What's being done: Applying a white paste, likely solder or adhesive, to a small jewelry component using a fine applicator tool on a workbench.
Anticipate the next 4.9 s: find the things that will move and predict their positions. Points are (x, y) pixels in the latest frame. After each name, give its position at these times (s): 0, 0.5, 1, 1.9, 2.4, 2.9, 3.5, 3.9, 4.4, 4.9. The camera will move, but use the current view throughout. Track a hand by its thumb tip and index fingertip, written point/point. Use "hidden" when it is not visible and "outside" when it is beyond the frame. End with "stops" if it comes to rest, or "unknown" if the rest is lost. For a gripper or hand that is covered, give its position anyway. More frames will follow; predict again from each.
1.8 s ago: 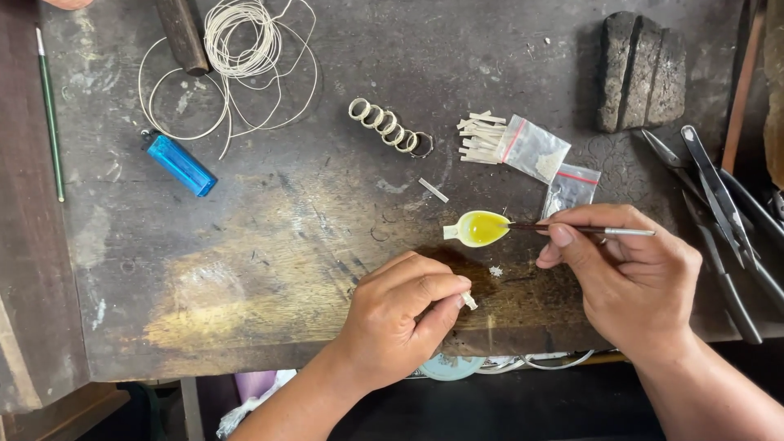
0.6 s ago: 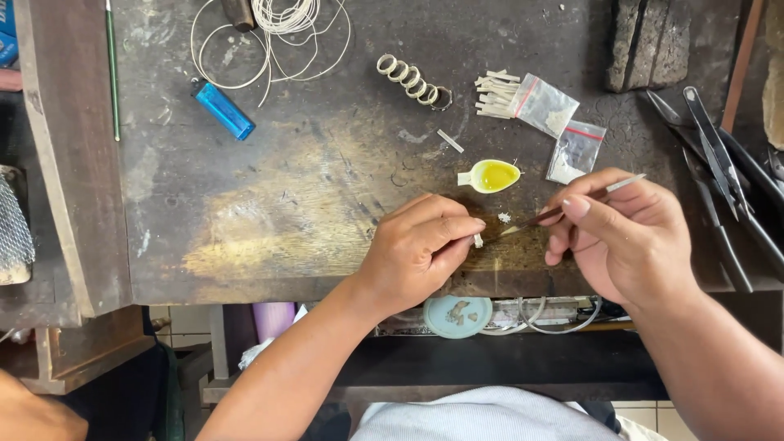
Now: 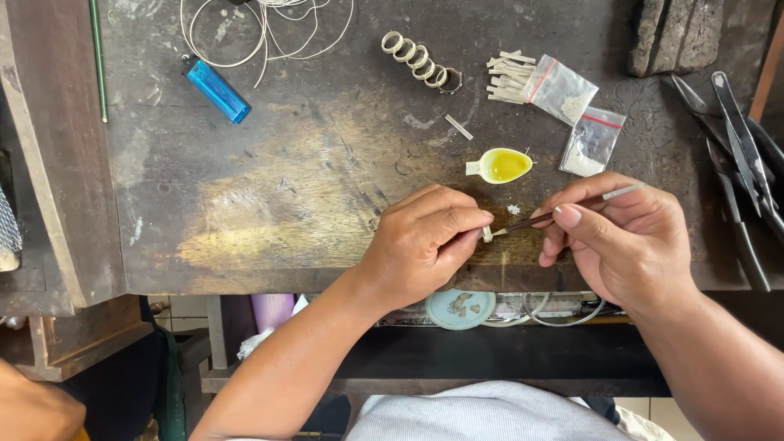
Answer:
thin brown brush with silver end: (566, 209) (566, 210) (570, 209) (587, 169) (612, 173) (573, 208) (569, 210) (569, 211) (570, 210) (612, 192)
small silver ring: (486, 233) (487, 233) (487, 234) (497, 217) (489, 212) (481, 210) (480, 209) (480, 209) (480, 209) (491, 212)
right hand: (561, 212)/(557, 211) (554, 214)/(554, 219) (563, 210)/(559, 210) (574, 165)/(570, 157) (600, 168)/(593, 162) (573, 211)/(559, 203) (564, 214)/(555, 204) (564, 214)/(556, 204) (566, 213)/(556, 203) (620, 189)/(593, 187)

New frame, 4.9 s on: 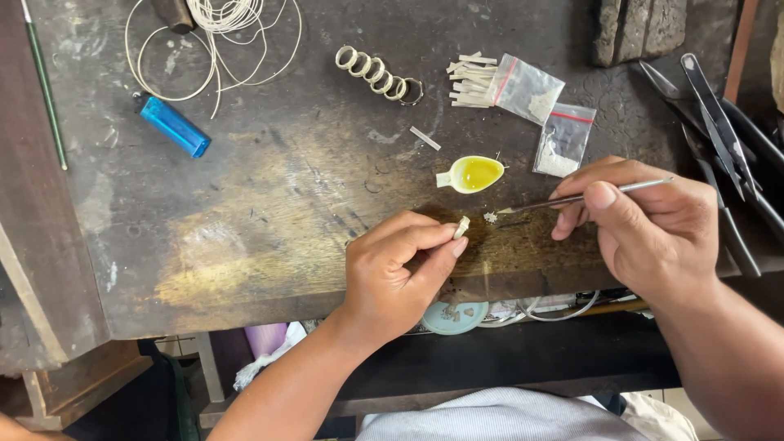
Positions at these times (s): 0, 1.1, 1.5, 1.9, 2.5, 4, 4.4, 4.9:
thin brown brush with silver end: (583, 196) (531, 227) (524, 224) (608, 189) (586, 182) (578, 190) (578, 190) (583, 186)
right hand: (591, 193)/(565, 190) (510, 291)/(513, 245) (498, 294)/(512, 239) (596, 212)/(580, 187) (566, 187)/(569, 177) (561, 188)/(563, 189) stops

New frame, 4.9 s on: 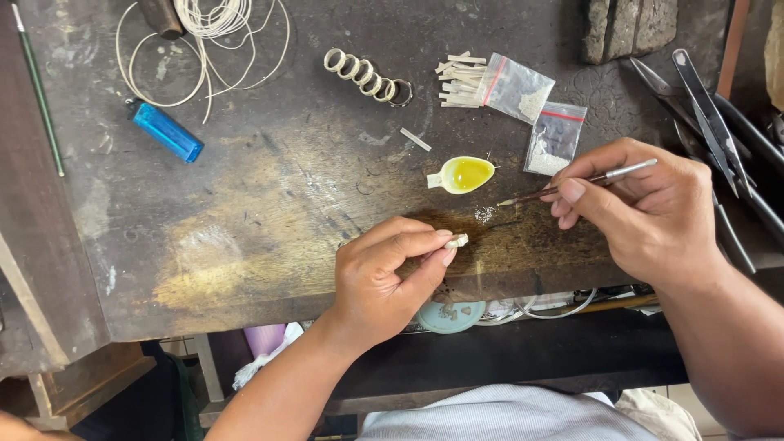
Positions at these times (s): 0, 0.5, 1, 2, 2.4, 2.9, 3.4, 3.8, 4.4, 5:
thin brown brush with silver end: (576, 184) (571, 189) (572, 188) (539, 224) (537, 222) (539, 226) (539, 229) (541, 227) (555, 215) (548, 218)
small silver ring: (457, 241) (457, 245) (457, 251) (461, 257) (462, 258) (461, 259) (461, 261) (460, 261) (467, 249) (465, 251)
left hand: (451, 249)/(451, 238) (450, 249)/(451, 239) (450, 250)/(455, 238) (454, 251)/(462, 243) (454, 249)/(464, 243) (453, 250)/(462, 243) (454, 252)/(463, 246) (454, 252)/(463, 247) (471, 262)/(465, 263) (470, 263)/(463, 264)
right hand: (559, 185)/(558, 182) (556, 188)/(557, 188) (556, 187)/(558, 188) (541, 218)/(539, 221) (537, 218)/(534, 219) (536, 235)/(530, 221) (543, 240)/(540, 225) (546, 237)/(545, 223) (562, 215)/(554, 212) (549, 218)/(545, 216)

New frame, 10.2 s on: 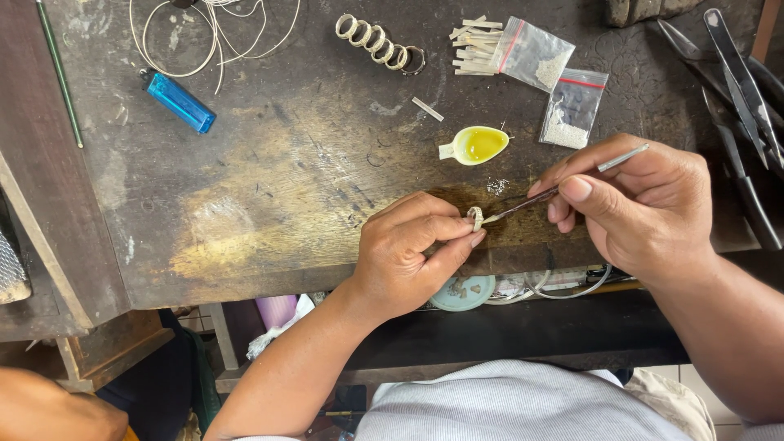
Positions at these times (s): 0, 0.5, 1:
thin brown brush with silver end: (565, 185) (576, 135) (557, 130)
small silver ring: (474, 218) (463, 201) (457, 194)
left hand: (481, 230)/(473, 231) (464, 212)/(458, 211) (459, 206)/(453, 202)
right hand: (566, 184)/(560, 183) (568, 133)/(569, 127) (553, 121)/(556, 126)

